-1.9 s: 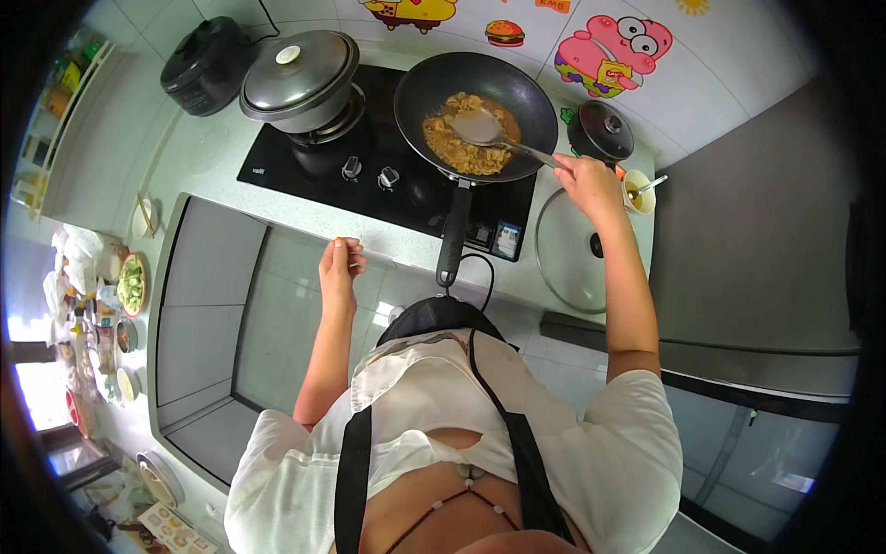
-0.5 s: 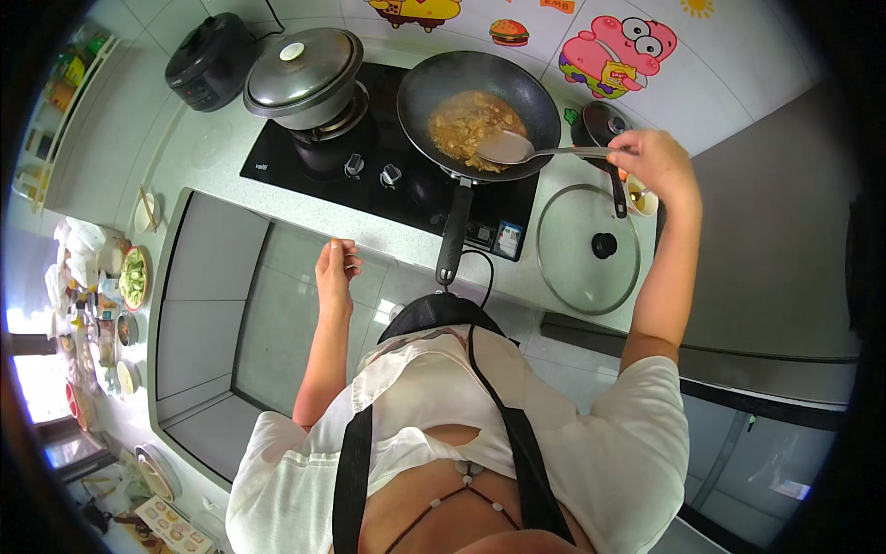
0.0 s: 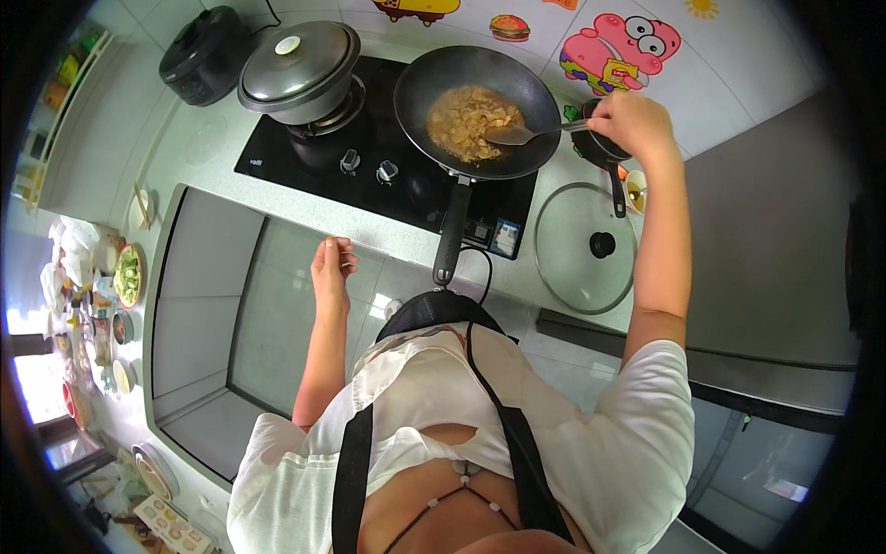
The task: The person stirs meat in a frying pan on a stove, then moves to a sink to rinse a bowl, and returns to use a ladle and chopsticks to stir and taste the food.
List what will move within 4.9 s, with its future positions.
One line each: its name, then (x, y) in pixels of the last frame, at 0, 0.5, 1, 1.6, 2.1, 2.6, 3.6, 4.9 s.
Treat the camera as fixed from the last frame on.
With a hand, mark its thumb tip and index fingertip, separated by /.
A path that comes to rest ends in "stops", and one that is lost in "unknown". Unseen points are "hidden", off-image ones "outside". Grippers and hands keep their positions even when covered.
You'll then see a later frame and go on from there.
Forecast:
metal spatula: (551, 130) (569, 118) (532, 137) (525, 123) (539, 151) (514, 152) (493, 129) (530, 144)
right hand: (596, 125)/(604, 123) (633, 120)/(619, 112) (600, 143)/(586, 135) (567, 153)/(565, 142) (584, 186)/(583, 174) (559, 184)/(557, 171) (533, 153)/(533, 145) (558, 183)/(560, 169)

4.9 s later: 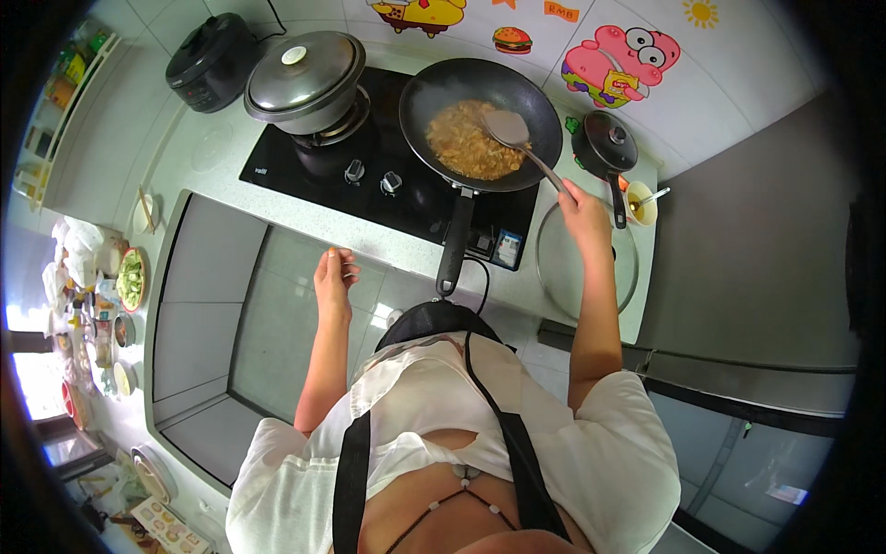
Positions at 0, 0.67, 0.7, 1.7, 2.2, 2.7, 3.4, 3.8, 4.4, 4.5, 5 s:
metal spatula: (533, 157) (495, 163) (497, 164) (490, 164) (508, 172) (559, 162) (555, 159) (557, 151) (561, 134) (567, 130) (582, 136)
right hand: (560, 196)/(562, 182) (524, 202)/(525, 186) (527, 202)/(528, 186) (527, 200)/(526, 184) (547, 214)/(546, 195) (603, 198)/(604, 184) (610, 163)/(609, 153) (600, 146)/(602, 146) (591, 132)/(595, 130) (592, 128)/(600, 126) (613, 128)/(617, 126)

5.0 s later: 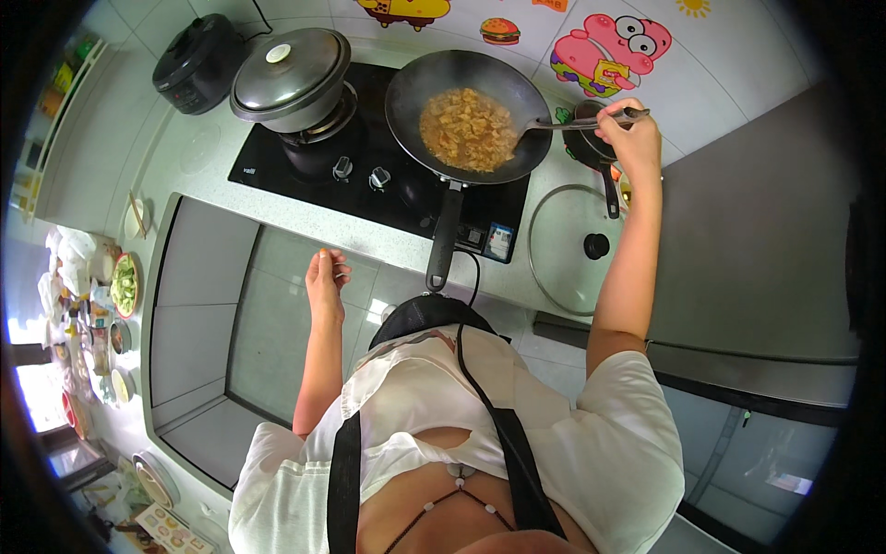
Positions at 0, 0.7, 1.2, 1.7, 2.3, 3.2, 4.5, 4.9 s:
metal spatula: (570, 126) (545, 134) (510, 121) (531, 128) (505, 151) (524, 164) (500, 175) (521, 157)
right hand: (602, 117)/(606, 115) (569, 110)/(578, 114) (549, 96)/(558, 105) (583, 133)/(580, 135) (541, 188)/(545, 168) (547, 206)/(551, 187) (539, 217)/(537, 194) (546, 200)/(549, 181)

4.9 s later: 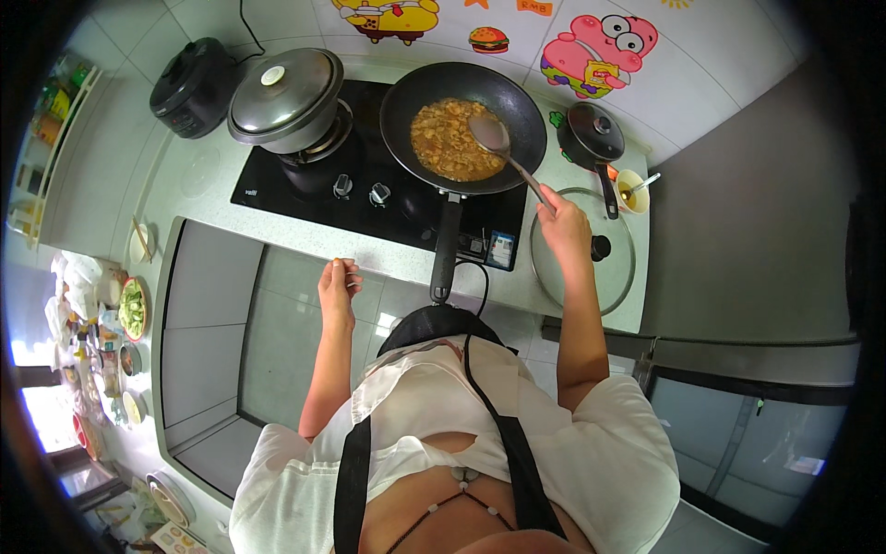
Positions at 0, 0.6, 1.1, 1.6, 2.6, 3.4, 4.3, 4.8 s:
metal spatula: (516, 165) (505, 151) (473, 143) (473, 163) (550, 131) (552, 170) (535, 149) (501, 143)
right hand: (544, 205)/(546, 187) (530, 182)/(531, 164) (503, 177)/(503, 159) (511, 204)/(510, 182) (602, 181)/(604, 161) (621, 191)/(610, 173) (578, 131)/(578, 126) (534, 124)/(544, 126)

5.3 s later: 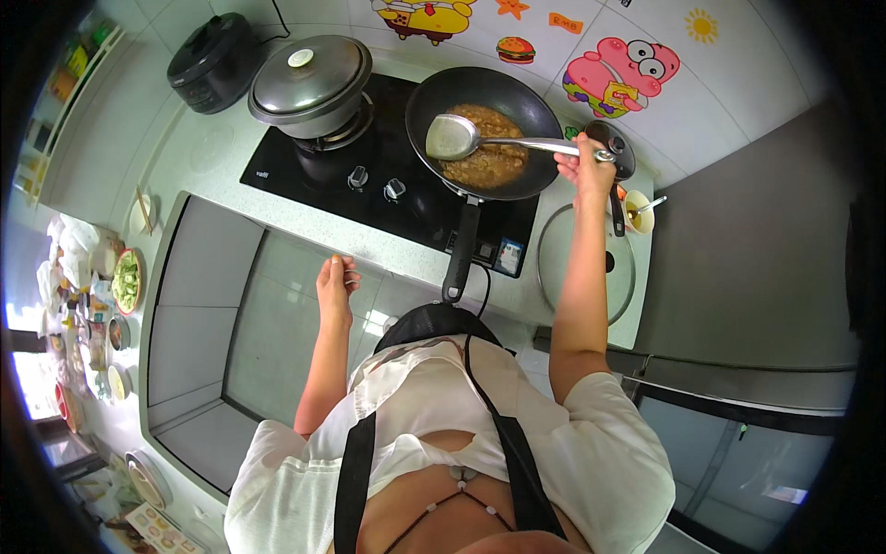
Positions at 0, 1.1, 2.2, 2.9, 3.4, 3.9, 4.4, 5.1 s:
metal spatula: (518, 141) (556, 178) (556, 185) (563, 190) (547, 189) (540, 190) (547, 182) (526, 177)
right hand: (581, 136)/(575, 142) (611, 192)/(607, 191) (615, 205)/(610, 204) (609, 208)/(608, 209) (592, 207)/(592, 208) (586, 212)/(585, 212) (592, 208)/(589, 205) (569, 195)/(568, 194)

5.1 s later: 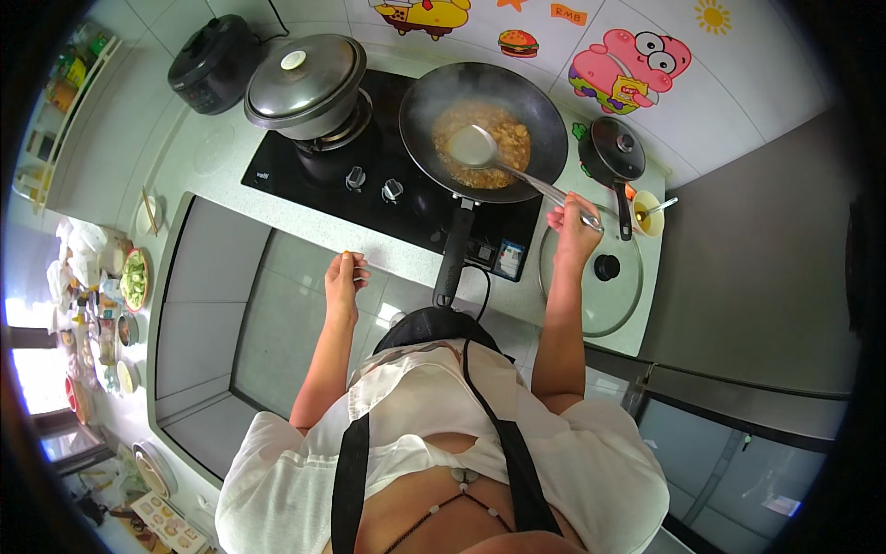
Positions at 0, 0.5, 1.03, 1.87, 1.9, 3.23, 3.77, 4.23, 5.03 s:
metal spatula: (526, 177) (516, 178) (551, 204) (595, 243) (595, 241) (632, 392) (611, 376) (589, 360) (567, 202)
left hand: (347, 252)/(360, 258) (350, 249)/(361, 255) (356, 247)/(368, 253) (361, 228)/(373, 235) (360, 227)/(372, 234) (281, 233)/(294, 234) (283, 232)/(295, 232) (303, 233)/(315, 230) (323, 233)/(335, 235)
right hand: (571, 197)/(571, 195) (565, 206)/(562, 202) (613, 248)/(609, 242) (661, 299)/(657, 293) (664, 298)/(658, 291) unknown

